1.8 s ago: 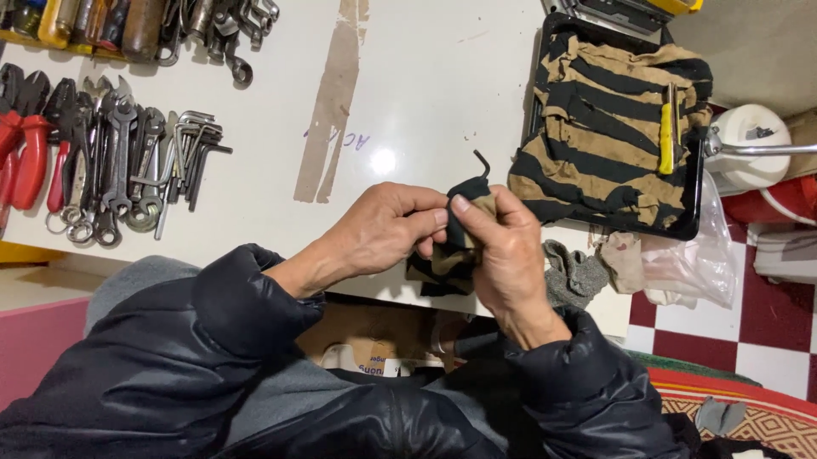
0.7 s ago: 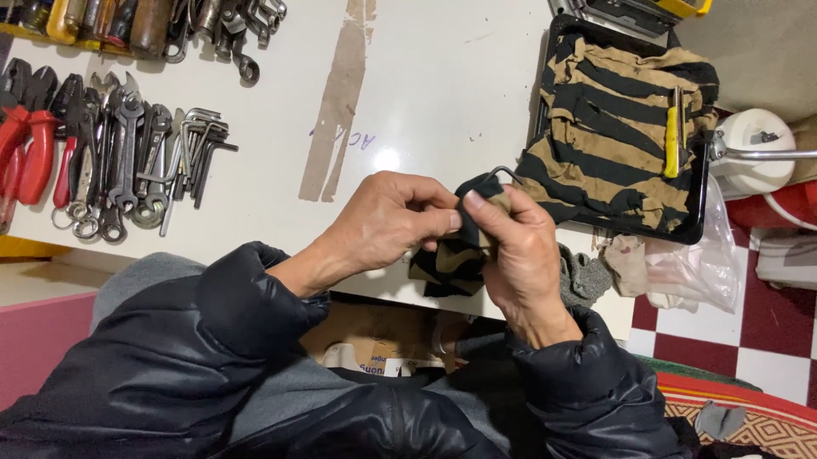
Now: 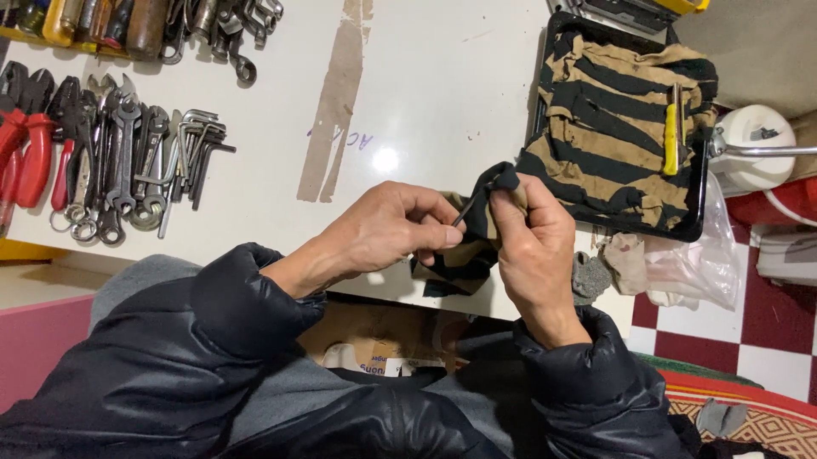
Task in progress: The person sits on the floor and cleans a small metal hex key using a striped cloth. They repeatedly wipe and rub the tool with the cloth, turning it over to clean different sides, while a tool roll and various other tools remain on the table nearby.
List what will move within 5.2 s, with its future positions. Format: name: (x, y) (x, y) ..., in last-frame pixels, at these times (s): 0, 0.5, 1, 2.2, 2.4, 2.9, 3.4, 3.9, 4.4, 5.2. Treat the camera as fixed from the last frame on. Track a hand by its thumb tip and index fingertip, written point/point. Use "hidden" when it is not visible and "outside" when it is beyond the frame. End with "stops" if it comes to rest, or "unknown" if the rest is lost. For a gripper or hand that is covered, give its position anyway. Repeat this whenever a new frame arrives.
small dark metal hex key: (468, 205) (455, 191) (457, 209) (462, 207) (464, 211) (469, 215) (474, 219) (475, 222) (450, 216) (453, 177)
black and tan striped wiping cloth: (472, 237) (475, 234) (469, 237) (464, 236) (468, 239) (467, 237) (481, 230) (477, 232) (458, 229) (442, 230)
left hand: (464, 233)/(467, 227) (452, 206)/(463, 203) (452, 214)/(465, 210) (456, 210)/(470, 207) (459, 215)/(475, 208) (457, 212)/(475, 202) (462, 221)/(472, 218) (460, 218)/(472, 219) (438, 215)/(449, 220) (426, 214)/(435, 212)
right hand: (501, 188)/(488, 192) (503, 189)/(496, 184) (487, 199)/(481, 176) (494, 192)/(489, 175) (486, 201)/(479, 183) (489, 202)/(487, 184) (517, 210)/(509, 186) (508, 199)/(507, 170) (474, 191)/(473, 171) (447, 202)/(443, 198)

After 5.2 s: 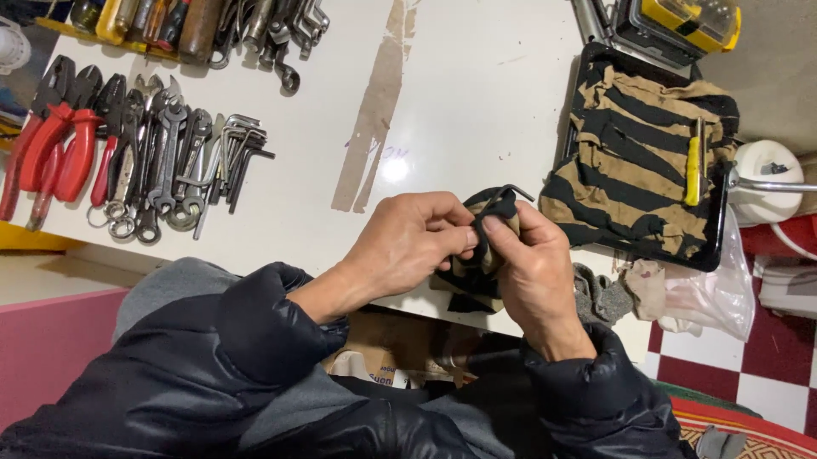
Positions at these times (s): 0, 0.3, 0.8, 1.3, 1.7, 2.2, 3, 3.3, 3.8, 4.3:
small dark metal hex key: (499, 199) (497, 223) (494, 226) (525, 198) (528, 196) (533, 198) (500, 197) (495, 244) hidden hidden
black and tan striped wiping cloth: (483, 250) (497, 251) (500, 249) (498, 255) (494, 257) (498, 259) (500, 259) (508, 277) (500, 312) (468, 329)
left hand: (472, 234)/(478, 233) (485, 243)/(493, 240) (481, 241)/(494, 234) (485, 235)/(493, 237) (486, 232)/(495, 237) (494, 238)/(501, 241) (487, 229)/(485, 213) (490, 261)/(488, 245) (485, 285)/(491, 283) (464, 324)/(471, 328)
right hand: (489, 223)/(486, 219) (513, 214)/(511, 207) (522, 209)/(524, 208) (508, 222)/(513, 226) (504, 226)/(508, 230) (511, 225)/(513, 224) (570, 208)/(553, 203) (545, 239)/(534, 226) (520, 281)/(516, 255) (492, 319)/(489, 307)

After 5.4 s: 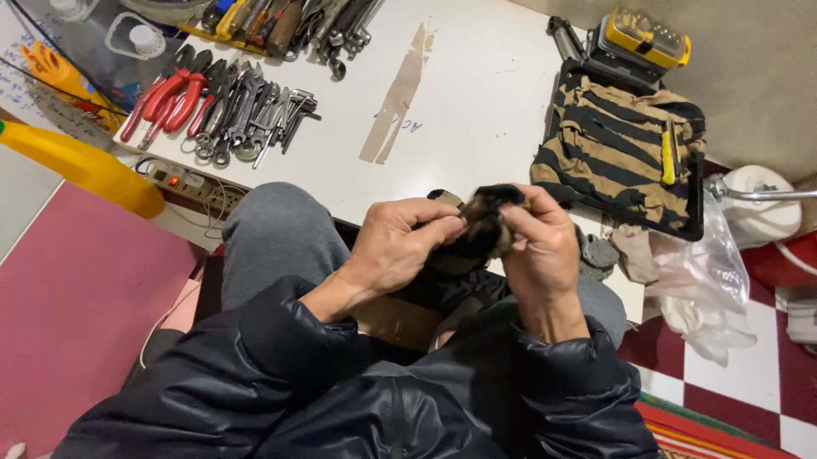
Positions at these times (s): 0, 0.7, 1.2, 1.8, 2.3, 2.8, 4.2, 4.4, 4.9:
small dark metal hex key: hidden (470, 194) hidden hidden (479, 200) hidden (478, 190) (481, 185) (491, 185)
black and tan striped wiping cloth: (475, 229) (487, 210) (457, 199) (467, 207) (482, 211) (488, 209) (490, 205) (474, 213) (472, 221)
left hand: (456, 215)/(467, 211) (457, 200)/(465, 196) (452, 202)/(458, 207) (463, 196)/(467, 191) (471, 215)/(479, 208) (478, 212)/(483, 207) (464, 206)/(469, 212) (466, 198)/(472, 199) (471, 203)/(476, 204)
right hand: (504, 206)/(507, 186) (528, 179)/(533, 169) (476, 187)/(455, 170) (494, 180)/(488, 164) (501, 180)/(497, 172) (507, 187)/(506, 175) (519, 179)/(514, 174) (493, 189)/(490, 189) (487, 196)/(485, 198)

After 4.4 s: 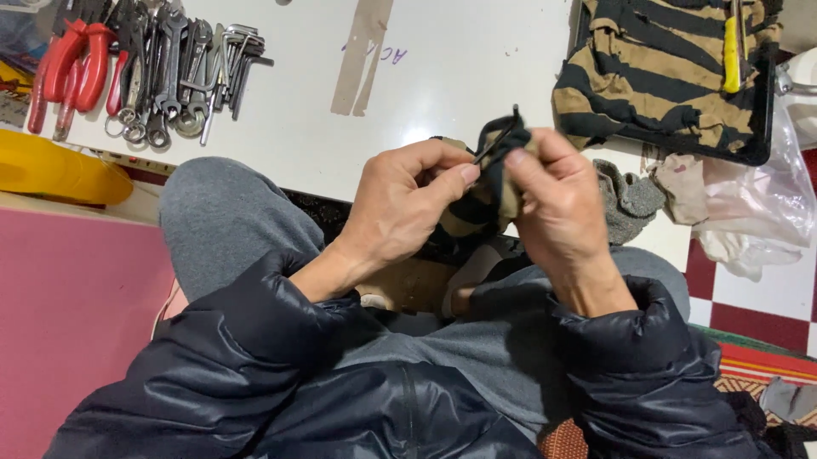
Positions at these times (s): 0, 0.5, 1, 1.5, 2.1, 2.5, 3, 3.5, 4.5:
black and tan striped wiping cloth: (485, 185) (482, 191) (495, 188) (493, 188) (498, 182) (499, 172) (487, 177) stops
left hand: (472, 170)/(481, 169) (480, 174)/(487, 173) (491, 175)/(487, 168) (494, 147)/(498, 160) (489, 145)/(488, 168) (477, 132)/(484, 155) (471, 157)/(477, 175) (462, 150)/(468, 166) (461, 151)/(464, 179)
right hand: (508, 150)/(504, 150) (499, 155)/(497, 158) (512, 149)/(512, 149) (506, 160)/(503, 152) (506, 163)/(501, 153) (498, 184)/(492, 176) (492, 180)/(485, 178) (478, 207)/(473, 208) (469, 216)/(473, 225)

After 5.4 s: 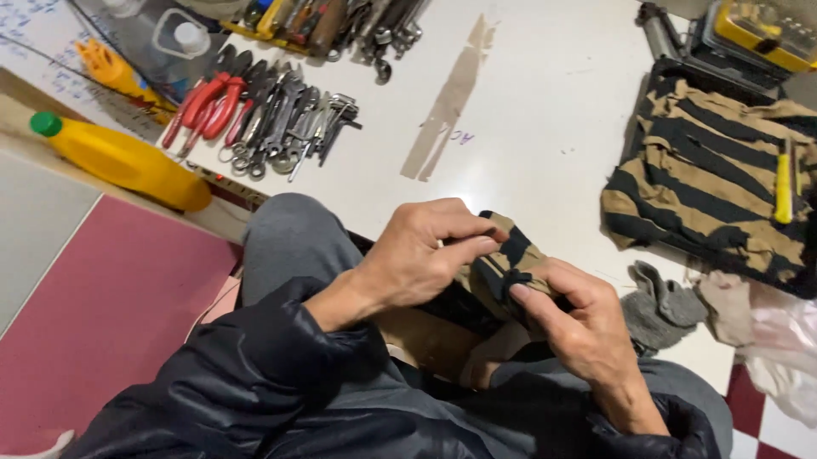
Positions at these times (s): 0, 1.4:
black and tan striped wiping cloth: (506, 268) (644, 247)
left hand: (496, 244)/(508, 237) (342, 116)/(333, 90)
right hand: (515, 288)/(534, 310) (722, 190)/(705, 182)

